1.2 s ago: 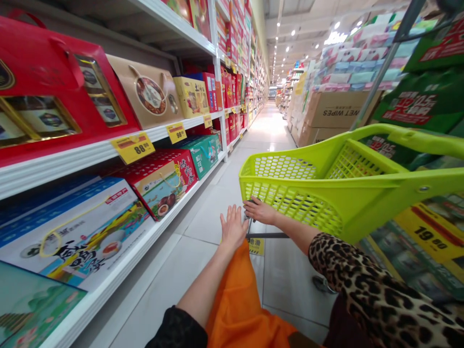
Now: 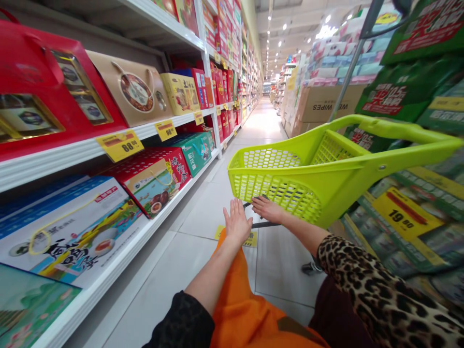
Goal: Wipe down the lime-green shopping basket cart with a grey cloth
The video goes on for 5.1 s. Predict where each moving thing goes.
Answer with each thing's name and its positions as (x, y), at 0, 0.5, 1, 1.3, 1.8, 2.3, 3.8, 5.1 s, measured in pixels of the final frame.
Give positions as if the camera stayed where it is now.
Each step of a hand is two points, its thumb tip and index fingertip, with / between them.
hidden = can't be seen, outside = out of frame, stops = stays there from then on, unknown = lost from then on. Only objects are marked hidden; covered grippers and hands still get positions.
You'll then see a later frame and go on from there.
grey cloth: (260, 201) (264, 190) (275, 184) (283, 204) (301, 185) (313, 200) (301, 173) (273, 184)
left hand: (249, 218)/(240, 201) (264, 216)/(255, 197) (273, 220)/(264, 201) (279, 225)/(270, 205) (297, 223)/(287, 201) (303, 222)/(294, 201) (292, 212)/(285, 192) unknown
right hand: (258, 214)/(252, 210) (266, 196)/(257, 191) (281, 188)/(269, 182) (283, 214)/(275, 209) (306, 187)/(294, 180) (322, 203)/(308, 196) (309, 179)/(296, 171) (281, 186)/(269, 181)

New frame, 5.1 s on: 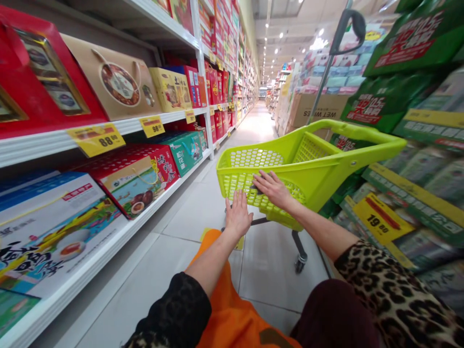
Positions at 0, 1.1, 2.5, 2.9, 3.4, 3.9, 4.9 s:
lime-green shopping cart: (286, 178) (286, 178) (280, 175) (279, 176) (275, 177) (274, 177) (279, 178)
grey cloth: (258, 187) (244, 199) (295, 163) (277, 166) (283, 170) (293, 176) (255, 188)
right hand: (266, 189)/(254, 183) (240, 209)/(234, 205) (301, 161)/(291, 156) (280, 170)/(272, 162) (287, 172)/(278, 164) (299, 182)/(287, 173) (324, 151)/(328, 142)

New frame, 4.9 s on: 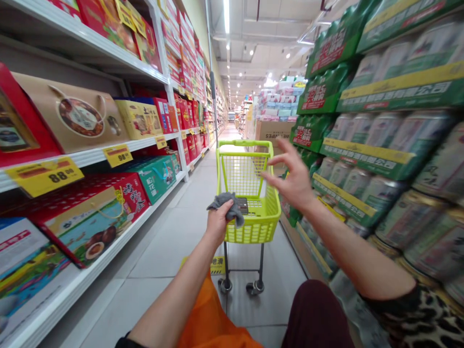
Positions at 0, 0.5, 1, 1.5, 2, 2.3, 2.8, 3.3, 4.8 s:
grey cloth: (227, 207) (224, 211) (260, 209) (253, 212) (254, 212) (226, 211) (262, 207) (257, 209) (235, 212)
left hand: (235, 199)/(232, 198) (227, 205)/(223, 199) (256, 196)/(267, 196) (228, 212)/(222, 200) (223, 210)/(224, 199) (221, 202)/(221, 193) (242, 215)/(238, 200) (230, 216)/(233, 212) unknown
right hand: (265, 177)/(267, 170) (326, 163)/(325, 176) (254, 215)/(249, 199) (252, 215)/(250, 205) (259, 216)/(254, 206) (225, 216)/(226, 203) (261, 212)/(258, 204) (260, 211)/(256, 205) (237, 215)/(230, 206)

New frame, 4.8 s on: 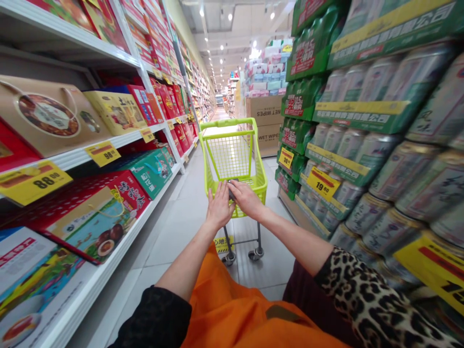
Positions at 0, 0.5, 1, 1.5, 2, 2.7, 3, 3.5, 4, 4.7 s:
grey cloth: (231, 191) (237, 190) (256, 187) (227, 183) (201, 208) (211, 209) (228, 216) (238, 215) (241, 205) (255, 206)
right hand: (233, 194)/(226, 186) (242, 192)/(235, 185) (262, 187)/(253, 178) (228, 189)/(226, 172) (207, 208)/(197, 207) (219, 216)/(209, 216) (230, 230)/(222, 230) (240, 230)/(234, 228) (246, 219)/(237, 219) (258, 220)/(249, 221)

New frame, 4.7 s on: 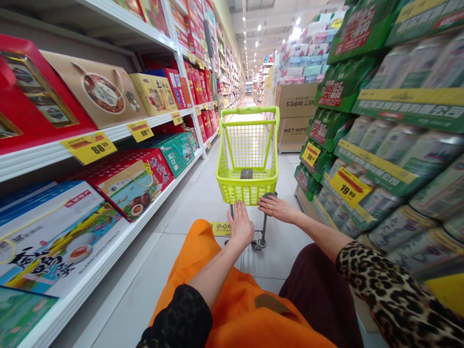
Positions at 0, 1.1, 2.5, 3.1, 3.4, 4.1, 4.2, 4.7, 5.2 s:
lime-green shopping cart: (247, 161) (247, 161) (262, 165) (257, 160) stops
grey cloth: (267, 198) (242, 180) (294, 179) (286, 172) (311, 179) (299, 169) (288, 166) (270, 159) (233, 139)
left hand: (248, 224)/(242, 204) (224, 191)/(226, 174) (276, 184)/(284, 167) (273, 180)/(278, 165) (251, 170)/(259, 156) (241, 166)/(249, 150) (242, 167)/(250, 151) (272, 157)/(273, 152) (233, 144)/(234, 139)
right hand: (267, 212)/(258, 211) (249, 184)/(239, 175) (299, 186)/(291, 170) (292, 179)/(287, 163) (319, 185)/(313, 170) (306, 173)/(301, 160) (295, 170)/(291, 158) (269, 167)/(270, 154) (291, 184)/(288, 166)

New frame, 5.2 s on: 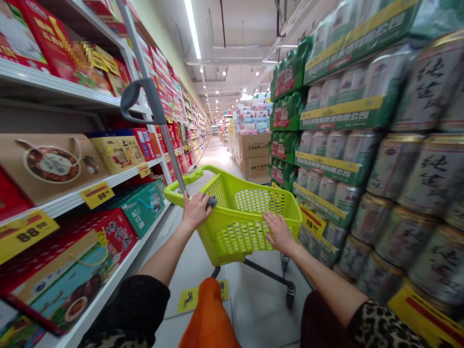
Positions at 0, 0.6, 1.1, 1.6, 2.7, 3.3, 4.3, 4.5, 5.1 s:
grey cloth: (211, 201) (209, 201) (234, 207) (249, 212) (248, 210) (252, 217) (280, 218) (285, 218) (290, 219)
left hand: (211, 206)/(212, 200) (208, 205)/(209, 201) (233, 213)/(234, 206) (249, 216)/(249, 210) (246, 216)/(247, 207) (246, 222)/(244, 211) (247, 226)/(246, 215) unknown
right hand: (269, 233)/(263, 216) (272, 231)/(265, 215) (281, 230)/(278, 214) (282, 234)/(280, 214) (282, 233)/(279, 213) (252, 221)/(251, 212) (283, 224)/(279, 215) (287, 224)/(283, 216) (294, 213)/(291, 209)

